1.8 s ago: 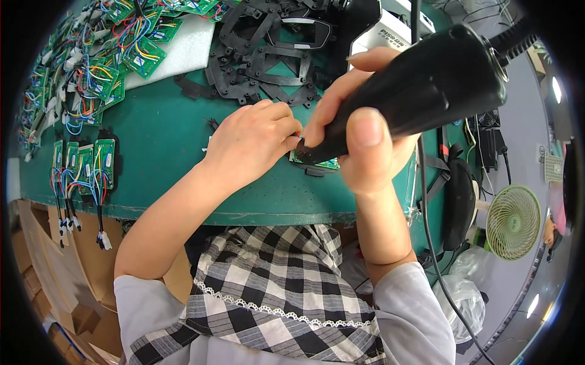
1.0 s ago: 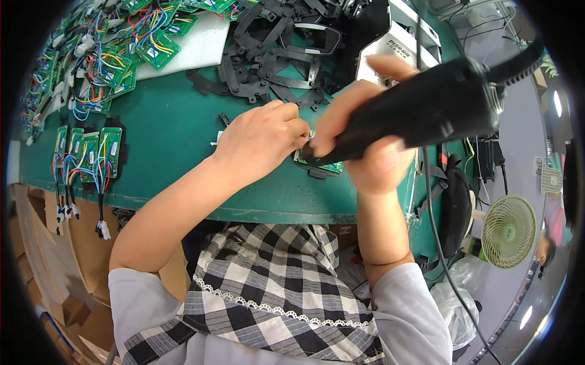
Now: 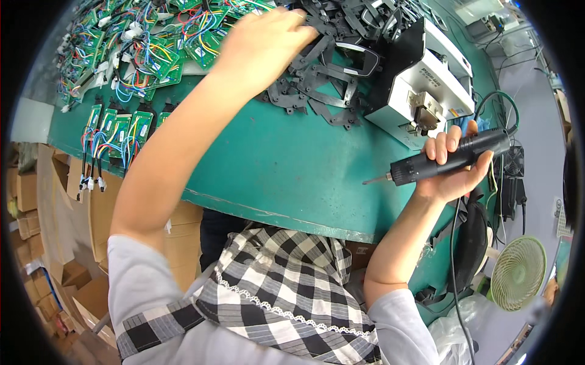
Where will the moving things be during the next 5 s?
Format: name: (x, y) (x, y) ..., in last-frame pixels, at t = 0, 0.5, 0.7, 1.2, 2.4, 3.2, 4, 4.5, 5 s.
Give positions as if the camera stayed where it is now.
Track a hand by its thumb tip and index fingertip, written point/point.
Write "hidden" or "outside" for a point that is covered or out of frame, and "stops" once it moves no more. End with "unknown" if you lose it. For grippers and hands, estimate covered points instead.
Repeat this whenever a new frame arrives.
black electric screwdriver: (446, 158) (461, 175) (462, 178) (460, 179) (460, 179) (512, 160) (505, 149) (475, 165) (472, 168)
black plastic bracket: hidden hidden (339, 181) hidden (352, 187) stops
green circuit board with wires: hidden hidden hidden hidden outside (341, 172) (338, 169) (341, 181) (339, 181)
left hand: (295, 44)/(304, 33) (312, 47)/(319, 25) (329, 173)/(346, 155) (306, 67)/(320, 46) (227, 22)/outside (326, 191)/(334, 156) (318, 186)/(322, 154) (320, 195)/(329, 168) (319, 196)/(328, 169)
right hand: (492, 159)/(475, 119) (503, 181)/(490, 138) (504, 183)/(492, 139) (502, 189)/(494, 143) (497, 189)/(485, 136) (542, 161)/(532, 123) (527, 133)/(517, 113) (476, 156)/(470, 122) (470, 165)/(468, 126)

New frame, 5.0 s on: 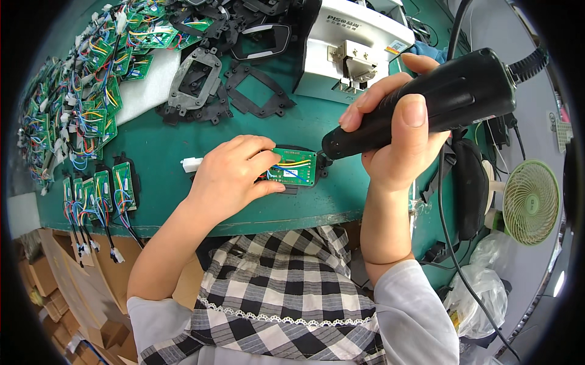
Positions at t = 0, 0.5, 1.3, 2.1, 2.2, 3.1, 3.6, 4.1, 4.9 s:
black electric screwdriver: (420, 105) (416, 124) (457, 48) (415, 134) (416, 134) (458, 71) (345, 43) (306, 43) (455, 48)
green circuit board with wires: (291, 168) (290, 168) (295, 153) stops
left hand: (276, 190)/(273, 160) (276, 191)/(272, 160) (283, 176)/(264, 141) (280, 176)/(266, 137) (279, 177)/(267, 137) (280, 177)/(267, 152) (281, 173)/(278, 147) (282, 171)/(281, 149) (279, 151)/(270, 143)
right hand: (408, 103)/(401, 54) (387, 139)/(384, 67) (476, 19)/(456, 1) (382, 156)/(384, 82) (392, 152)/(385, 79) (492, 42)/(462, 19) (294, 34)/(303, 9) (237, 102)/(257, 33) outside

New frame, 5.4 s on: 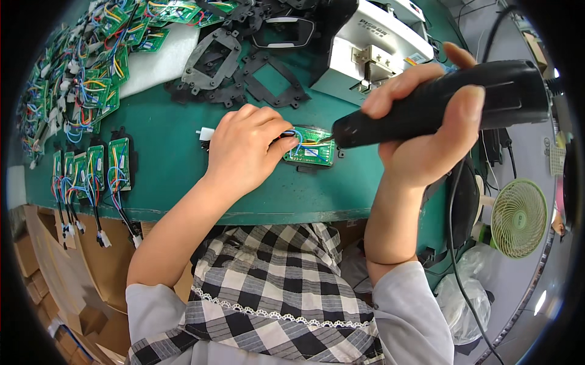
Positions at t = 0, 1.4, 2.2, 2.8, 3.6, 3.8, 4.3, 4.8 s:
black electric screwdriver: (437, 106) (429, 116) (415, 114) (419, 118) (429, 120) (474, 109) (476, 75) (473, 87)
black plastic bracket: (308, 150) (234, 124) hidden hidden hidden hidden hidden hidden
green circuit board with wires: (308, 146) (239, 123) hidden hidden hidden hidden hidden hidden
black plastic bracket: hidden hidden (204, 58) (277, 142) (299, 149) stops
green circuit board with wires: hidden hidden hidden hidden outside (190, 24) hidden (230, 114)
left hand: (288, 143)/(283, 133) (230, 156)/(217, 111) (187, 48)/(200, 40) (277, 129)/(270, 113) (167, 5)/outside (190, 46)/(180, 3) unknown
right hand: (475, 93)/(437, 41) (489, 109)/(453, 66) (463, 103)/(433, 65) (468, 108)/(441, 70) (474, 114)/(451, 80) (523, 114)/(499, 72) (508, 62)/(487, 37) (509, 69)/(491, 49)

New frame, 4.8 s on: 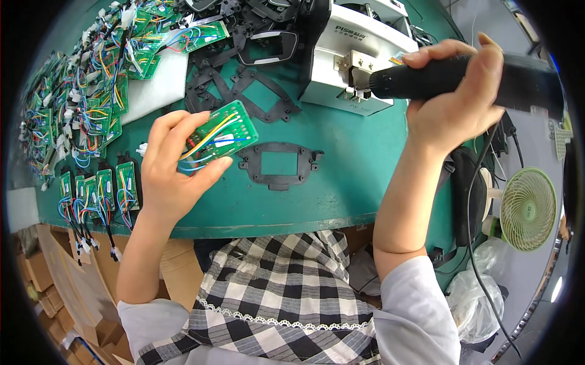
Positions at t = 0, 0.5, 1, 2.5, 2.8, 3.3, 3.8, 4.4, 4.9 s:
black electric screwdriver: (457, 80) (432, 100) (397, 90) (458, 65) (424, 111) (414, 135) (464, 73) (382, 67) (318, 45)
green circuit board with wires: (220, 135) (277, 161) (278, 164) (298, 150) (299, 150) (297, 151) (300, 154) (299, 154) (294, 159)
left hand: (215, 161)/(203, 117) (270, 184)/(270, 147) (271, 183)/(276, 149) (277, 176)/(270, 136) (279, 174)/(272, 134) (277, 176)/(270, 134) (280, 179)/(274, 149) (282, 179)/(279, 151) (283, 177)/(279, 150)
right hand: (493, 54)/(474, 34) (462, 85)/(437, 43) (368, 73)/(372, 42) (466, 23)/(456, 14) (418, 104)/(414, 62) (391, 147)/(392, 86) (515, 57)/(485, 24) (388, 32)/(355, 12) (255, 86)/(275, 32)

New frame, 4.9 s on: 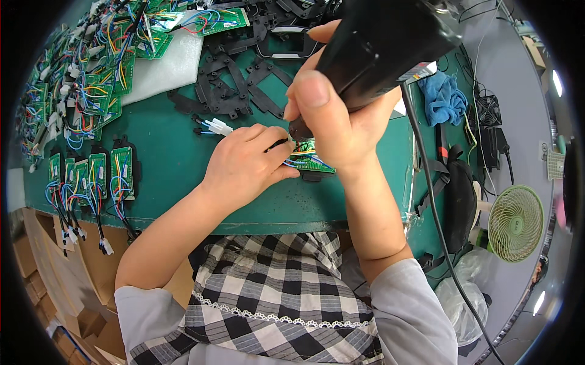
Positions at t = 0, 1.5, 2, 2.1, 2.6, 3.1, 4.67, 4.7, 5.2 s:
black electric screwdriver: (373, 53) (400, 107) (388, 123) (395, 119) (437, 129) (420, 130) (422, 131) (421, 131) (458, 128)
black plastic bracket: (312, 162) (312, 162) (312, 162) (312, 162) (84, 130) (61, 167) stops
green circuit board with wires: (310, 157) (310, 160) (294, 159) (309, 157) (80, 131) (60, 167) stops
green circuit board with wires: hidden hidden hidden hidden hidden hidden (140, 29) (138, 30) (292, 156)
left hand: (290, 173)/(290, 146) (285, 151)/(283, 144) (285, 150)/(281, 145) (285, 150)/(283, 143) (96, 143)/(75, 128) (248, 60)/(234, 45) unknown
right hand: (311, 80)/(324, 29) (374, 112)/(366, 59) (334, 167)/(336, 71) (397, 131)/(371, 59) (487, 128)/(460, 91) (472, 132)/(445, 85) (469, 131)/(447, 93) (468, 130)/(445, 92) (506, 136)/(483, 93)

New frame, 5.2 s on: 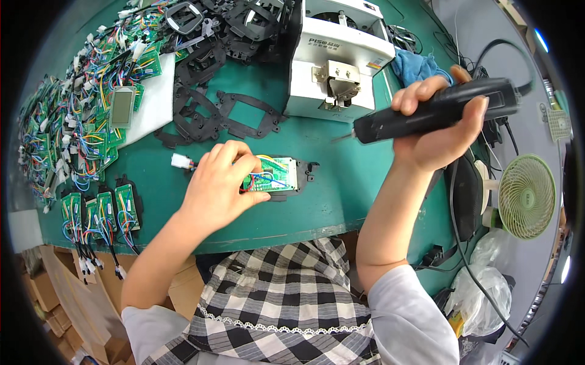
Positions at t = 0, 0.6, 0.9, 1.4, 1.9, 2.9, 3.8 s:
black electric screwdriver: (431, 111) (437, 66) (421, 87) (416, 104) (405, 101) (447, 85) (454, 95)
green circuit board with wires: (271, 174) (273, 167) (270, 163) (279, 167) (282, 166) (282, 168) (289, 169)
left hand: (260, 199)/(252, 172) (265, 194)/(256, 161) (262, 188)/(250, 148) (271, 190)/(264, 149) (277, 190)/(268, 148) (276, 191)/(266, 151) (301, 172)/(286, 113)
right hand: (487, 106)/(452, 66) (451, 33)/(434, 14) (438, 59)/(421, 37) (439, 87)/(417, 53) (406, 84)/(395, 55) (484, 62)/(457, 32) (525, 88)/(476, 36)

